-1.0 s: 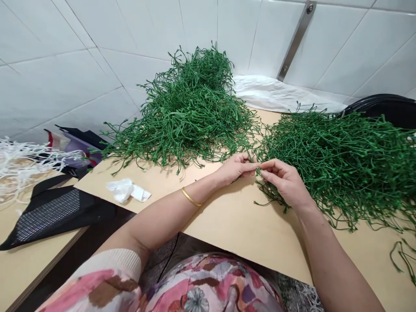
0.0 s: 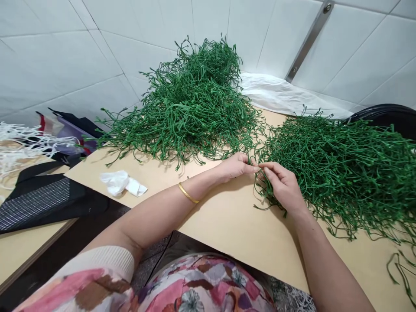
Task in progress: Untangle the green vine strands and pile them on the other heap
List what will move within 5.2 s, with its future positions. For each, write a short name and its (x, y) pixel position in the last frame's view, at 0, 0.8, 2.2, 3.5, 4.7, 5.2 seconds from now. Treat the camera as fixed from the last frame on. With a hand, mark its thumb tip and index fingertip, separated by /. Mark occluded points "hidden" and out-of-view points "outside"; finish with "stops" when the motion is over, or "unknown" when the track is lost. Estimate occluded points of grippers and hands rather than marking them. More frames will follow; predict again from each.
green vine strand: (257, 172) (256, 173) (258, 164) (236, 181) (260, 168) (243, 168)
left hand: (263, 171)/(259, 171) (263, 169)/(252, 170) (266, 164)/(256, 170) (249, 147)/(252, 153) (256, 152)/(264, 153) (258, 154)/(256, 160)
right hand: (265, 171)/(257, 167) (264, 172)/(256, 162) (270, 164)/(270, 166) (275, 169)/(275, 159) (271, 172)/(272, 174) (273, 175)/(268, 173)

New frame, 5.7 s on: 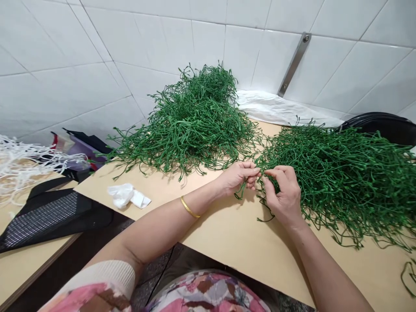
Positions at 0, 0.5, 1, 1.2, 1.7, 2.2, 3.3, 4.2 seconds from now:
left hand: (265, 171)/(257, 176) (264, 172)/(260, 178) (265, 171)/(254, 179) (268, 171)/(259, 179) (262, 166)/(257, 174) (257, 172)/(255, 178) (260, 174)/(251, 174) (257, 167)/(248, 169)
right hand: (267, 180)/(265, 174) (263, 178)/(264, 175) (262, 178)/(261, 181) (267, 172)/(265, 183) (285, 170)/(283, 174) (263, 179)/(260, 169) (262, 182)/(257, 168) (257, 183)/(258, 181)

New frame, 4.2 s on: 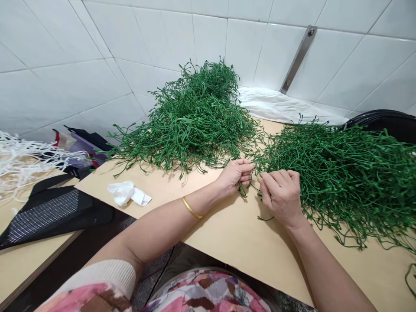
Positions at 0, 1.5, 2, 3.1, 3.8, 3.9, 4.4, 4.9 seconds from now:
left hand: (259, 165)/(249, 167) (260, 169)/(256, 171) (261, 166)/(254, 169) (259, 170)/(253, 169) (260, 171)/(255, 170) (259, 170)/(254, 170) (263, 177)/(263, 175) (263, 179)/(260, 177)
right hand: (259, 181)/(259, 180) (266, 174)/(265, 185) (270, 175)/(266, 176) (283, 171)/(291, 163) (267, 177)/(263, 171) (265, 178)/(261, 173) (264, 174)/(264, 180) (265, 177)/(271, 189)

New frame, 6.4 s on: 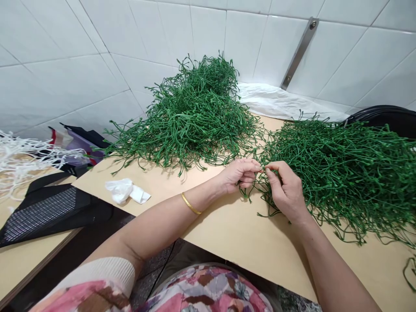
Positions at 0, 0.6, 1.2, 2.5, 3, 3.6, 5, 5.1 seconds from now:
green vine strand: (252, 182) (254, 184) (253, 188) (254, 178) (255, 180) (258, 181) (259, 181) (261, 184)
left hand: (263, 170)/(256, 170) (267, 174)/(260, 175) (267, 171)/(263, 175) (261, 168)/(262, 166) (262, 175)/(261, 173) (264, 178)/(261, 178) (265, 177)/(261, 179) (266, 180)/(263, 181)
right hand: (270, 172)/(264, 171) (265, 175)/(263, 177) (290, 172)/(285, 184) (274, 171)/(268, 165) (267, 176)/(262, 175) (268, 178)/(259, 168) (267, 173)/(264, 180) (270, 170)/(268, 178)

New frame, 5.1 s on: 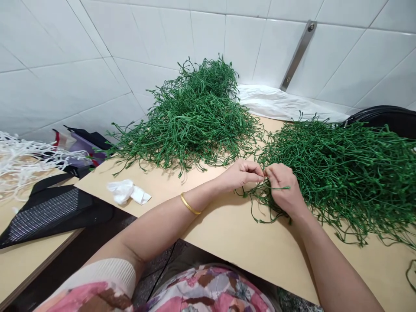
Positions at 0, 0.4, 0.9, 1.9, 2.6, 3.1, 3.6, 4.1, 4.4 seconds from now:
green vine strand: (260, 185) (248, 185) (255, 182) (252, 192) (234, 176) (241, 152) (272, 143) (258, 141) (257, 155)
left hand: (266, 181)/(262, 182) (265, 169)/(255, 171) (264, 169)/(259, 174) (266, 184)/(260, 186) (240, 141)/(240, 149) (246, 111)/(251, 120) (292, 78)/(294, 91) (260, 128)/(261, 126) (260, 135)/(263, 150)
right hand: (270, 171)/(268, 179) (289, 165)/(287, 165) (257, 180)/(255, 166) (263, 190)/(265, 197) (264, 177)/(264, 163) (275, 171)/(272, 163) (268, 177)/(274, 157) (286, 173)/(280, 185) (284, 172)/(278, 186)

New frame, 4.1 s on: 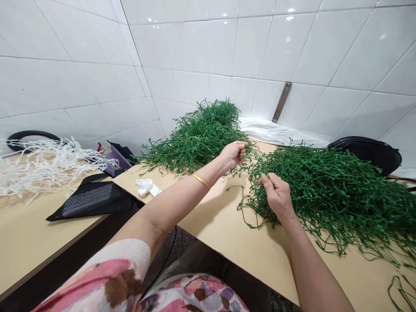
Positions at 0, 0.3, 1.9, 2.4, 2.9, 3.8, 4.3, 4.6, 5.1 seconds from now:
green vine strand: (247, 156) (245, 165) (281, 185) hidden hidden hidden hidden hidden hidden
green vine strand: hidden hidden hidden hidden hidden (240, 128) (227, 170) (227, 165) (237, 155)
left hand: (249, 147)/(249, 145) (247, 151)/(250, 162) (286, 169)/(290, 173) (288, 184)/(291, 182) (270, 167)/(276, 167) (232, 125)/(231, 131) (224, 166)/(223, 172) (229, 171)/(230, 176) (232, 164)/(230, 168)

